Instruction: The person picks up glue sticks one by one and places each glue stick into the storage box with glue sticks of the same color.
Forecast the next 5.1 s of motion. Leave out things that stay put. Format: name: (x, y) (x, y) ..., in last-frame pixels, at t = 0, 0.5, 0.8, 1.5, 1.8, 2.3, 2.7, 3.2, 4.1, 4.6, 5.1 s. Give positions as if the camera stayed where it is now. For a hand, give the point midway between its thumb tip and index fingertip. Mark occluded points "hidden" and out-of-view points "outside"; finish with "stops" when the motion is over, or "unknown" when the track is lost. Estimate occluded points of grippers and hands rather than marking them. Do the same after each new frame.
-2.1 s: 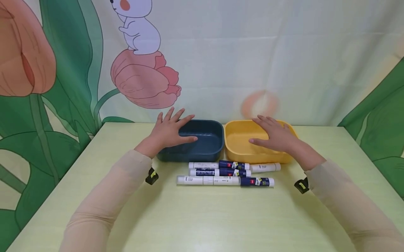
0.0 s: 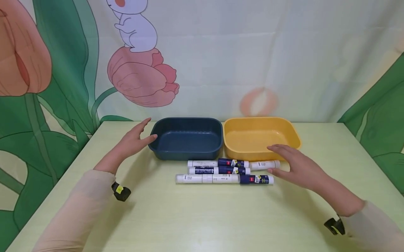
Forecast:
dark blue glue stick: (256, 179) (256, 179) (256, 179) (256, 179) (256, 179) (256, 179) (256, 179) (256, 179) (259, 168) (258, 148) (258, 129)
left hand: (155, 127) (152, 129) (151, 131) (154, 132) (153, 134) stops
right hand: (256, 156) (253, 163) (249, 169) (243, 173) (242, 174) (244, 175) (243, 175) (244, 175) (249, 167) (248, 149) (246, 130)

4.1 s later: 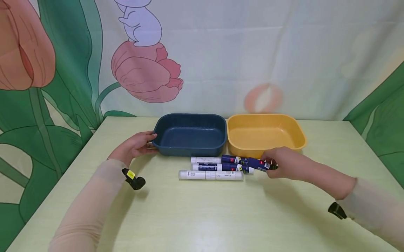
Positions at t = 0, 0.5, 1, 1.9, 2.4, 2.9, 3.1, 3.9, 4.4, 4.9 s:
dark blue glue stick: (263, 165) (262, 146) (263, 127) (242, 120) (237, 134) (234, 137) stops
right hand: (253, 165) (252, 147) (251, 127) (230, 123) (226, 136) (224, 139) (224, 140) (225, 140) (228, 135) (240, 132)

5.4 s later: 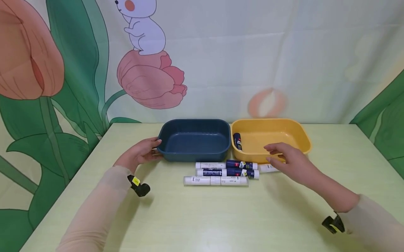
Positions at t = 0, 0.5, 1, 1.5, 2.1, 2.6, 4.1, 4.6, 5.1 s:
white glue stick: (270, 168) (270, 168) (270, 168) (272, 166) (273, 168) (279, 164) (241, 125) (217, 125) (207, 135)
right hand: (254, 151) (261, 164) (263, 164) (261, 165) (261, 164) (268, 163) (229, 125) (209, 125) (200, 134)

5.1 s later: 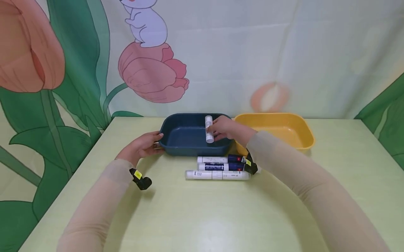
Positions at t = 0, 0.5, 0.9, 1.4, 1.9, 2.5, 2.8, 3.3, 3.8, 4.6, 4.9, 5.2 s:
right hand: (202, 129) (201, 136) (200, 139) (207, 124) (226, 132) (235, 154) (233, 164) (227, 170) (226, 169) (226, 170) (229, 170) (232, 166)

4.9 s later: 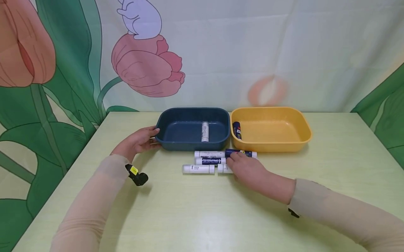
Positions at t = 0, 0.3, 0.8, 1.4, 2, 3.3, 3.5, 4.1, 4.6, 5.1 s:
white glue stick: (228, 169) (232, 164) (230, 134) (223, 114) (214, 119) (209, 137) (209, 135) (203, 132) stops
right hand: (225, 165) (229, 162) (227, 137) (214, 114) (208, 119) (206, 134) (205, 131) (213, 136) (206, 159) (195, 165)

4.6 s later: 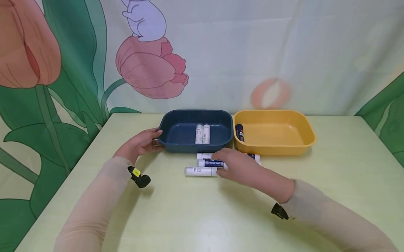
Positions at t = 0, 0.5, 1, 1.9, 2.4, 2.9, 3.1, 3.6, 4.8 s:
white glue stick: (201, 172) (201, 172) (198, 171) (197, 171) (196, 171) (202, 168) (206, 152) (223, 109) (215, 138)
right hand: (208, 162) (198, 167) (196, 165) (196, 165) (196, 166) (198, 165) (202, 150) (213, 110) (209, 132)

